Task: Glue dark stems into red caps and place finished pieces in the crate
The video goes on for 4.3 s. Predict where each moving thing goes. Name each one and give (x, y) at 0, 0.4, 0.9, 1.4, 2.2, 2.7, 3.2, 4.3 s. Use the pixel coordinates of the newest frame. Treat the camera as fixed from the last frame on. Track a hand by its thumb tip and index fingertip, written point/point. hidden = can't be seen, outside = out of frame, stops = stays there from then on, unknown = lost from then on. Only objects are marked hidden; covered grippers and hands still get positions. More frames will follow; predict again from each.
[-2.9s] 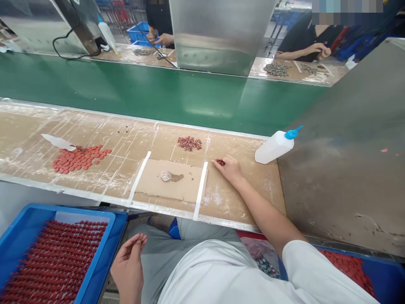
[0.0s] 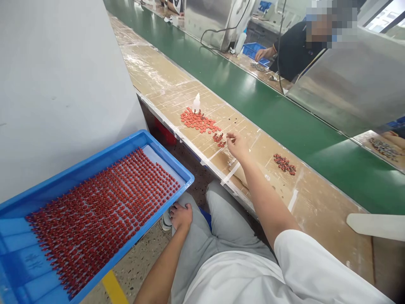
red cap with dark stem: hidden hidden (224, 147) (165, 161) hidden hidden (151, 164) hidden
right hand: (228, 136)/(227, 134) (225, 145)/(224, 143) (227, 145)/(228, 143) (166, 157)/(168, 154) unknown

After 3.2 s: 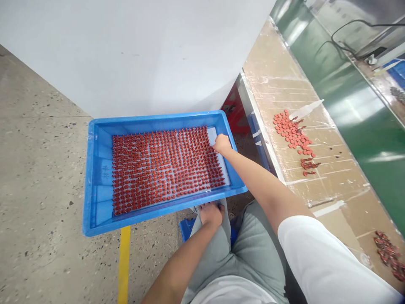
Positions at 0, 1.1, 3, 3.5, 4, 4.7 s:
red cap with dark stem: hidden (310, 173) (212, 144) hidden hidden hidden
right hand: (210, 146)/(212, 145) (314, 172)/(319, 181) (213, 143)/(215, 143) unknown

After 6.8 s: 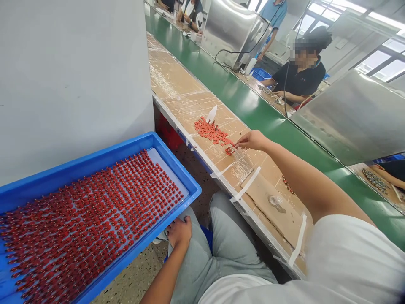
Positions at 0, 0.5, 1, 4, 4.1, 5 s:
red cap with dark stem: (234, 146) (158, 148) (154, 160) hidden hidden hidden
left hand: (184, 217)/(175, 220) (184, 218)/(179, 221) (185, 218)/(182, 224) stops
right hand: (237, 146)/(237, 146) (160, 149)/(164, 147) (150, 160)/(155, 160) unknown

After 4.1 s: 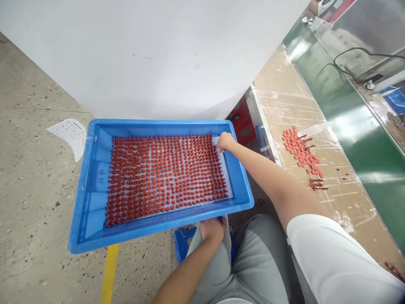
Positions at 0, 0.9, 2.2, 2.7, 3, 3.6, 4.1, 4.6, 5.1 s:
bunch of red caps with dark stems: (317, 184) (317, 184) (317, 184) (317, 184) (317, 184) (325, 183) (318, 178) (249, 212) (218, 213)
left hand: (220, 218)/(215, 220) (220, 217)/(215, 219) (221, 217)/(215, 220) (220, 217)/(215, 219) (220, 217)/(212, 218) (221, 217)/(209, 210) (221, 218)/(212, 213) (225, 221)/(238, 220) (214, 203)/(219, 204)
right hand: (215, 147)/(218, 147) (216, 149)/(216, 150) (215, 145)/(216, 147) (221, 139)/(222, 141) (287, 121)/(287, 120) (321, 191)/(322, 177) (312, 180)/(313, 183) (254, 223)/(248, 217) (230, 223)/(220, 214)

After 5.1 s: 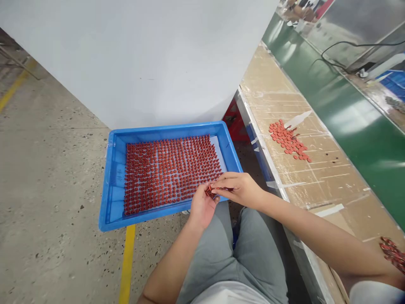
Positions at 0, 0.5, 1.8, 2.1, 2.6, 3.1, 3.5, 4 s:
bunch of red caps with dark stems: (210, 191) (210, 187) (189, 180) (191, 180) (192, 176) (190, 168) (192, 170) (195, 170)
red cap with dark stem: hidden (213, 178) (211, 142) (212, 142) (211, 141) hidden hidden hidden
left hand: (207, 184)/(211, 184) (210, 186)/(210, 180) (186, 175)/(189, 171) (189, 175)/(192, 171) (186, 171)/(193, 166) (184, 163)/(190, 158) (188, 165)/(191, 162) (193, 165)/(193, 163)
right hand: (217, 193)/(210, 188) (216, 188)/(211, 176) (214, 140)/(213, 138) (214, 141)/(213, 140) (213, 138)/(215, 137) (194, 170)/(189, 168) (197, 167)/(195, 169) (198, 164)/(197, 165)

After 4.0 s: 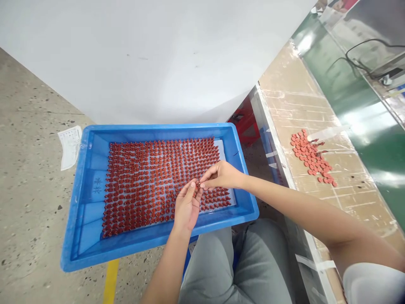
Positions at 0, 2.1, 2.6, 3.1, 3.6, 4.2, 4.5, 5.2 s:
bunch of red caps with dark stems: (196, 189) (185, 196) (193, 188) hidden hidden hidden hidden hidden
red cap with dark stem: hidden hidden hidden (191, 188) (193, 174) hidden hidden (215, 140)
left hand: (194, 184)/(194, 180) (178, 190)/(187, 182) (186, 183)/(189, 172) (186, 185)/(187, 173) (191, 182)/(188, 174) (187, 220)/(192, 212) stops
right hand: (203, 188)/(199, 184) (220, 139)/(220, 138) (192, 193)/(191, 188) (194, 191)/(195, 190) (200, 175)/(198, 173) unknown

